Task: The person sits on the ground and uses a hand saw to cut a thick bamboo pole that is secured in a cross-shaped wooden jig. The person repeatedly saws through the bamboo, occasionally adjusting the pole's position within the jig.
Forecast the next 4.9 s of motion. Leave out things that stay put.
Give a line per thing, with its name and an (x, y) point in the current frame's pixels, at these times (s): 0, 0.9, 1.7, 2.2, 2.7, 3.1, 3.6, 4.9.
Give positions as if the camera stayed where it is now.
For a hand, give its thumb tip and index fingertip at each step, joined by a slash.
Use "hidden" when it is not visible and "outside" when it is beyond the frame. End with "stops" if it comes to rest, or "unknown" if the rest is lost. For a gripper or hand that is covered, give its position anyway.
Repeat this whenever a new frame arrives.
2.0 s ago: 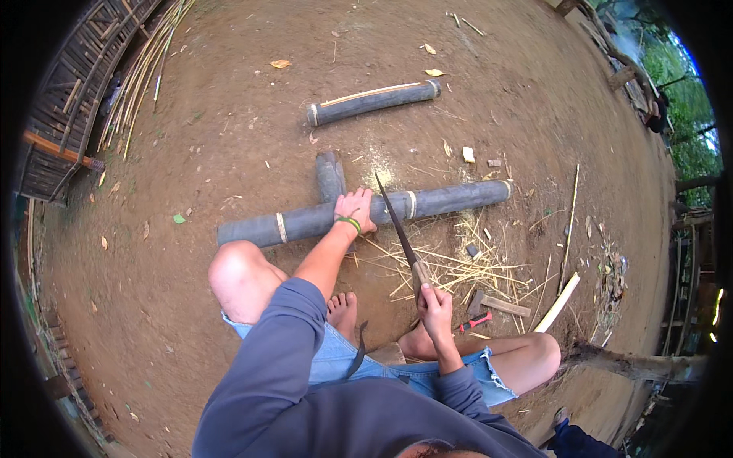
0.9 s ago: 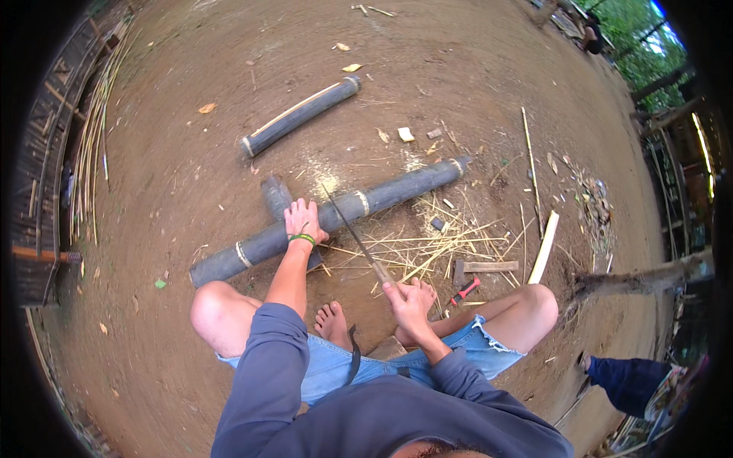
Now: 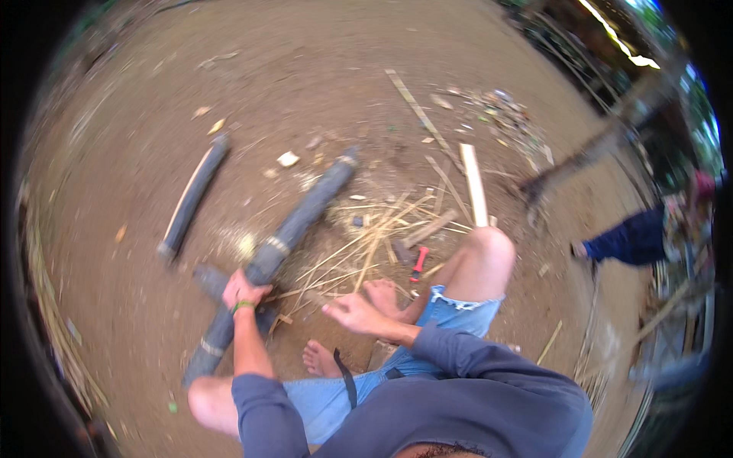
hand saw with wooden handle: (307, 295) (278, 284) (294, 285) (281, 282) (268, 264) (277, 269) (254, 254) (257, 257)
long thick dark bamboo pole: (266, 261) (271, 240) (255, 267) (258, 272) stops
right hand: (322, 310)/(330, 314) (302, 312)/(314, 317) (312, 296)/(322, 309) (315, 299)/(328, 311) (299, 282)/(314, 292) (314, 290)/(323, 298) (277, 267)/(291, 280) (280, 271)/(291, 282)

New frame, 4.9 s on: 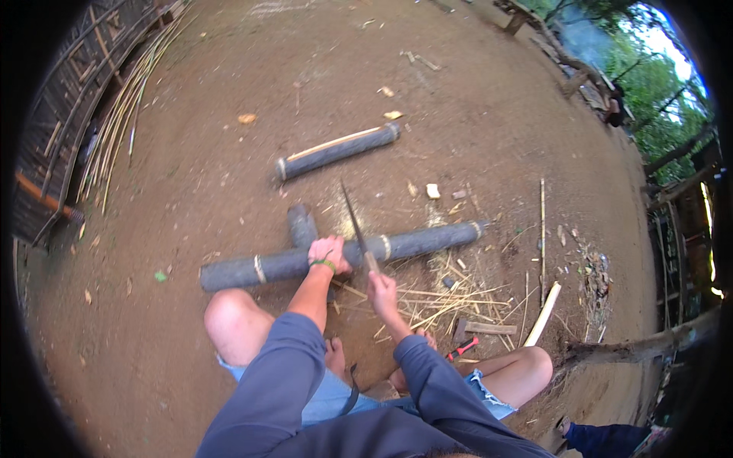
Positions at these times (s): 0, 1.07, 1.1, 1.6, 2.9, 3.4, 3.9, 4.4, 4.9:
hand saw with wooden handle: (362, 244) (358, 244) (358, 243) (359, 243) (357, 242) (359, 245) (384, 252) (386, 310) (359, 237)
right hand: (371, 269)/(370, 284) (366, 276)/(363, 290) (366, 276)/(363, 290) (365, 277)/(362, 291) (363, 279)/(362, 293) (362, 278)/(361, 292) (398, 290)/(395, 308) (399, 342)/(396, 351) (370, 263)/(369, 282)

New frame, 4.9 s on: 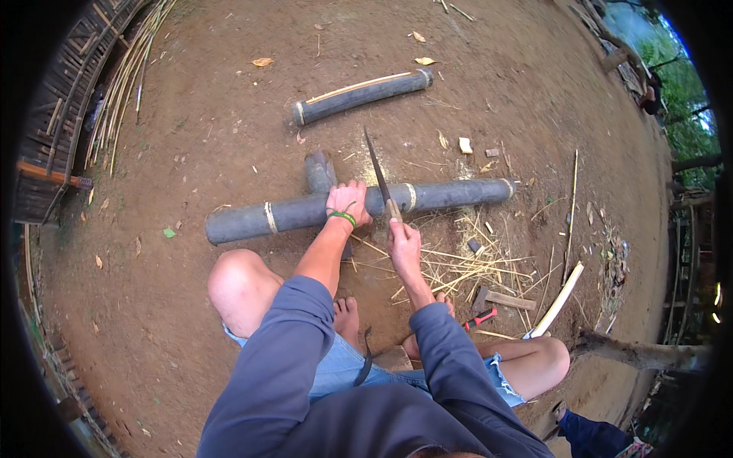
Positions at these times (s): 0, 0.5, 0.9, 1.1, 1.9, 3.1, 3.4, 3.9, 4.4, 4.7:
hand saw with wooden handle: (385, 191) (391, 208) (396, 265) (386, 200) (391, 222) (391, 236) (391, 245) (395, 237) (400, 231) (396, 251)
right hand: (395, 221)/(392, 242) (402, 250)/(396, 268) (409, 299)/(402, 306) (396, 235)/(392, 252) (402, 260)/(396, 273) (411, 275)/(411, 289) (406, 279)/(407, 293) (402, 270)/(400, 284) (414, 270)/(408, 290) (410, 295)/(404, 312)

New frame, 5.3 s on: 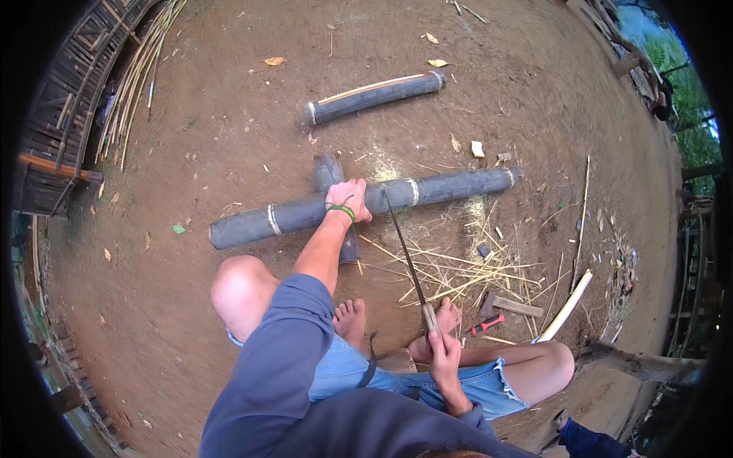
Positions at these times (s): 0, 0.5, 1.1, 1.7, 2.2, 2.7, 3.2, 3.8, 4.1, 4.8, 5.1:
hand saw with wooden handle: (416, 281) (407, 250) (400, 201) (398, 243) (401, 213) (400, 208) (421, 219) (409, 228) (406, 223) (404, 200) (411, 223)
long thick dark bamboo pole: (370, 199) (373, 200) (378, 199) (369, 204) (378, 198) (379, 209) (380, 203) (383, 206) stops
left hand: (368, 218)/(361, 190) (368, 219)/(360, 192) (377, 219)/(370, 192) (368, 221)/(360, 196) (370, 217)/(362, 192) (374, 228)/(369, 192) (371, 222)/(365, 188) (379, 228)/(369, 192) stops
right hand: (429, 324)/(426, 329) (415, 283)/(418, 295) (411, 237)/(408, 255) (411, 265)/(407, 283) (410, 252)/(407, 270) (418, 229)/(417, 252) (431, 270)/(421, 277) (423, 265)/(419, 284) (419, 255)/(415, 276) (415, 241)/(412, 257) (421, 268)/(418, 286)

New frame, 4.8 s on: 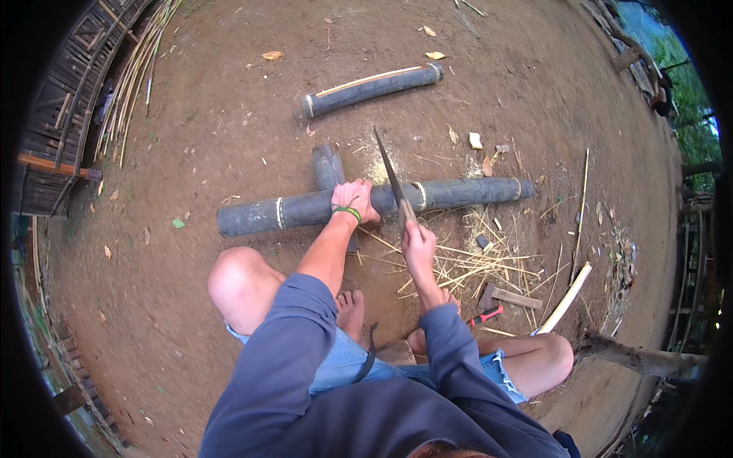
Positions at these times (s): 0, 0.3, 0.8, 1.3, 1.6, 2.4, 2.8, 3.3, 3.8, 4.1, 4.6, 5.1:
hand saw with wooden handle: (397, 191) (405, 213) (399, 200) (390, 177) (397, 190) (429, 196) (417, 213) (400, 220) (400, 214) (400, 213) (397, 200) (399, 209)
long thick dark bamboo pole: (378, 200) (380, 199) (377, 197) (375, 194) (376, 201) (380, 204) (372, 193) (368, 192) (370, 184) (367, 187) (372, 189) (373, 190)
left hand: (376, 219)/(365, 191) (377, 217)/(364, 189) (376, 213)/(364, 187) (371, 211)/(362, 184) (375, 220)/(368, 193) (376, 224)/(372, 190) (368, 211)/(363, 182) (367, 210)/(358, 181) (370, 202)/(357, 176) (365, 203)/(357, 177) (368, 206)/(361, 180) (371, 207)/(365, 182)
right hand: (409, 231)/(407, 248) (416, 259)/(414, 277) (417, 241)/(413, 260) (403, 202)/(400, 221) (407, 220)/(404, 237) (439, 236)/(436, 255) (429, 261)/(426, 280) (414, 260)/(412, 275) (412, 258)/(411, 278) (420, 254)/(419, 275) (408, 233)/(406, 252) (412, 243)/(407, 257)

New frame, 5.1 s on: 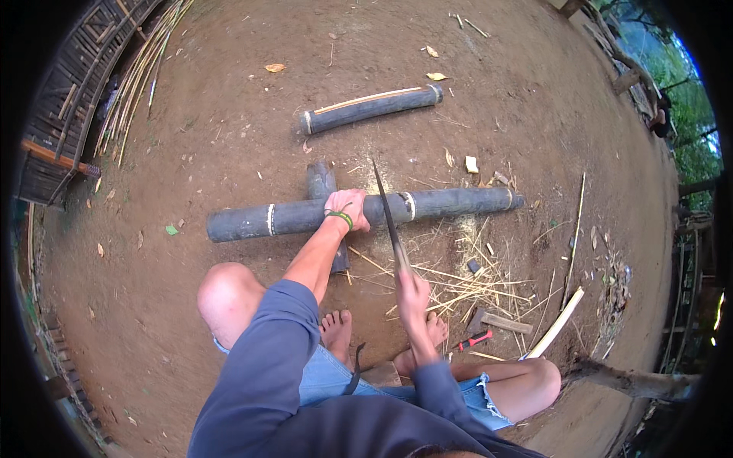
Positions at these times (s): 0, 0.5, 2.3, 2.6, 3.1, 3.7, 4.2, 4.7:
hand saw with wooden handle: (393, 232) (389, 217) (429, 219) (404, 244) (401, 236) (406, 278) (402, 209) (401, 265)
long thick dark bamboo pole: (369, 211) (370, 215) (371, 223) (374, 226) (375, 226) (369, 224) (381, 220) (372, 223)
left hand: (366, 227)/(361, 203) (364, 237)/(362, 212) (364, 241)/(360, 210) (365, 240)/(362, 211) (368, 242)/(363, 213) (364, 240)/(360, 211) (372, 242)/(368, 212) (370, 243)/(365, 213)
right hand: (404, 267)/(398, 280) (393, 253)/(389, 269) (426, 271)/(419, 288) (413, 281)/(408, 298) (410, 280)/(406, 295) (415, 304)/(412, 306) (409, 252)/(405, 268) (413, 289)/(409, 304)

